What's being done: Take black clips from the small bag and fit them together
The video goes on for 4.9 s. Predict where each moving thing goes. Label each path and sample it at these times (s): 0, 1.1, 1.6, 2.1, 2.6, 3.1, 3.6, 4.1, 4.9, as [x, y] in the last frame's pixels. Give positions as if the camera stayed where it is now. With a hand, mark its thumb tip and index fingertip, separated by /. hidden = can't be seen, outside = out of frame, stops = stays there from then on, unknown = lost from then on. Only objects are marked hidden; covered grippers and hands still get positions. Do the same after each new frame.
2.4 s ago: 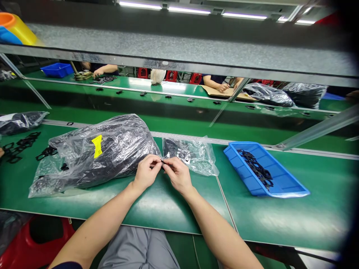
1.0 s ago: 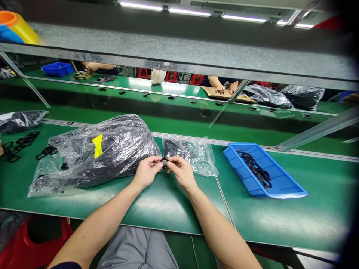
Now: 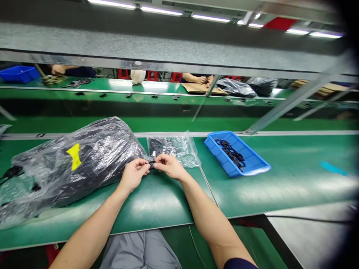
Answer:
left hand: [150, 165]/[148, 164] [152, 165]/[149, 164] [152, 166]/[149, 165] [151, 166]/[149, 165] [152, 167]/[152, 169] [149, 166]/[151, 169] [25, 178]/[22, 172] [49, 187]/[49, 184] outside/[5, 180]
right hand: [153, 165]/[156, 164] [205, 136]/[203, 138] [173, 156]/[169, 149] [170, 150]/[170, 151] [174, 150]/[175, 154] [157, 159]/[157, 161] [159, 158]/[155, 153] stops

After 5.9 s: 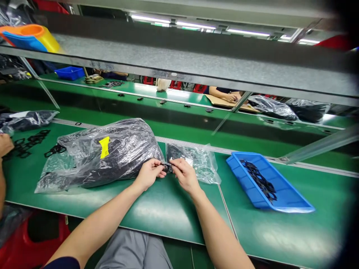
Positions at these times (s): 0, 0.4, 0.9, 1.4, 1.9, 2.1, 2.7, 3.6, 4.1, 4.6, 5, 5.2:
right hand: [174, 166]/[169, 161] [171, 172]/[162, 167] [170, 172]/[163, 168] [167, 170]/[168, 165] [168, 169]/[168, 163] [169, 168]/[169, 162] [172, 170]/[167, 171] [168, 168]/[170, 167] [172, 166]/[174, 167] [171, 169]/[173, 170] stops

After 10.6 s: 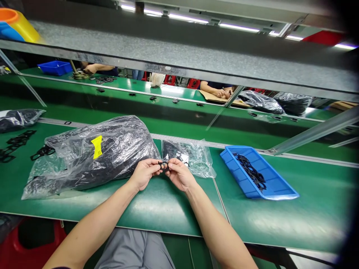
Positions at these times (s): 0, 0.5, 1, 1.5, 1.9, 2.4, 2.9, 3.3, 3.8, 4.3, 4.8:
right hand: [168, 164]/[170, 163] [166, 164]/[164, 165] [164, 166]/[167, 163] [164, 166]/[167, 164] [166, 167]/[165, 167] stops

